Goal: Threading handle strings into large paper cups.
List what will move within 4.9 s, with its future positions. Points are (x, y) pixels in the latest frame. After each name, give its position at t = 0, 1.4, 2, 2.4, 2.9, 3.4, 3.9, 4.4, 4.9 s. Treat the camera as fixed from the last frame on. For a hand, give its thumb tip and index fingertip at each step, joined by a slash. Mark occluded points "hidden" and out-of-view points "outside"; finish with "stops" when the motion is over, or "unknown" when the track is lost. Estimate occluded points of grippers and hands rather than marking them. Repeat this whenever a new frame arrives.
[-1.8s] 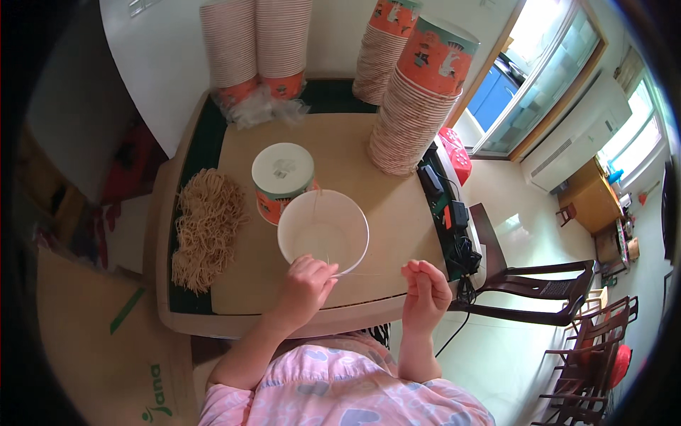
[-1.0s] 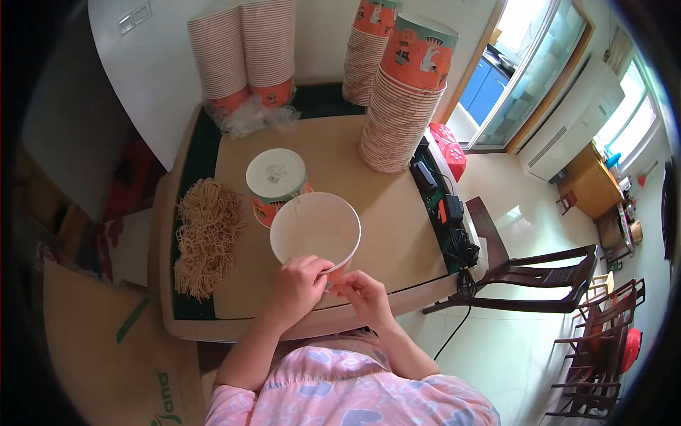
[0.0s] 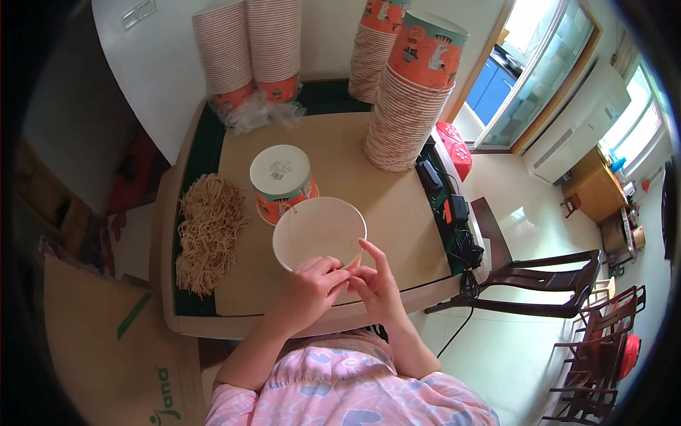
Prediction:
orange paper cup with white interior: (320, 237) (313, 236) (318, 239) (314, 246) (321, 253) (316, 257) (315, 257) (312, 257) (324, 265)
tan handle string: (349, 275) (342, 274) (343, 273) (353, 274) (354, 266) (349, 260) (354, 266) stops
left hand: (343, 285)/(349, 272) (332, 270)/(335, 257) (340, 277)/(344, 261) (350, 269)/(353, 261) (351, 263)/(350, 264) (344, 264)/(341, 259) (357, 268)/(355, 261) (352, 272)/(348, 268) (350, 256)/(349, 269)
right hand: (353, 279)/(361, 241) (349, 281)/(352, 277) (350, 278)/(353, 275) (358, 274)/(361, 271) (365, 272)/(365, 260) (357, 264)/(360, 252) (362, 266)/(363, 261) (374, 270)/(375, 264) (360, 274)/(364, 269)

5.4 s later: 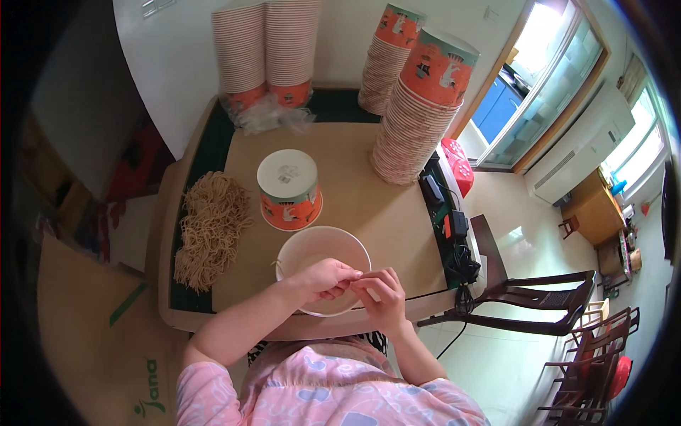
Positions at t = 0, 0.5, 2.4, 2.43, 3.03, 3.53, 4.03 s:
tan handle string: (354, 279) (359, 270) (366, 266) (366, 266) (365, 264) (364, 266) (361, 273)
left hand: (360, 271)/(353, 284) (357, 268)/(358, 282) (365, 281)/(357, 277) (365, 281)/(357, 277) (362, 277)/(361, 268) (358, 277)/(355, 276) (361, 275)/(358, 277)
right hand: (355, 290)/(357, 285) (365, 282)/(369, 271) (382, 275)/(386, 261) (380, 275)/(384, 261) (374, 276)/(380, 258) (378, 274)/(384, 260) (364, 281)/(367, 277)

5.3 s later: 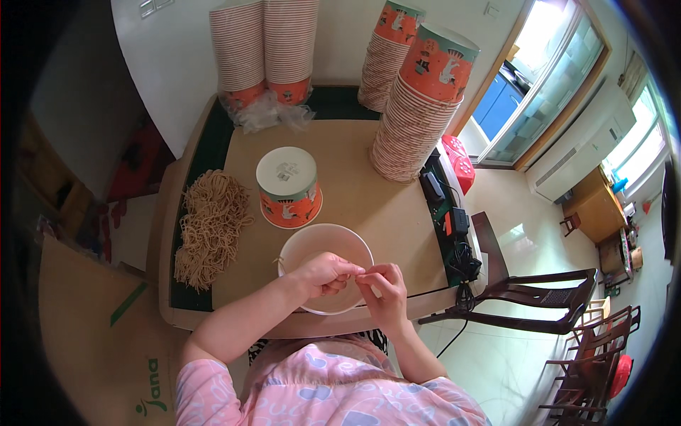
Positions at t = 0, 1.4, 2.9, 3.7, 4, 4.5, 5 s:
orange paper cup with white interior: (326, 267) (313, 269) stops
left hand: (360, 269)/(351, 277) (353, 285)/(351, 280) (351, 287)/(350, 282) stops
right hand: (360, 283)/(362, 280) (360, 285)/(369, 266) (360, 285)/(377, 261) (358, 289)/(361, 277) (358, 289)/(362, 278) (364, 284)/(361, 285) (362, 293)/(363, 286)

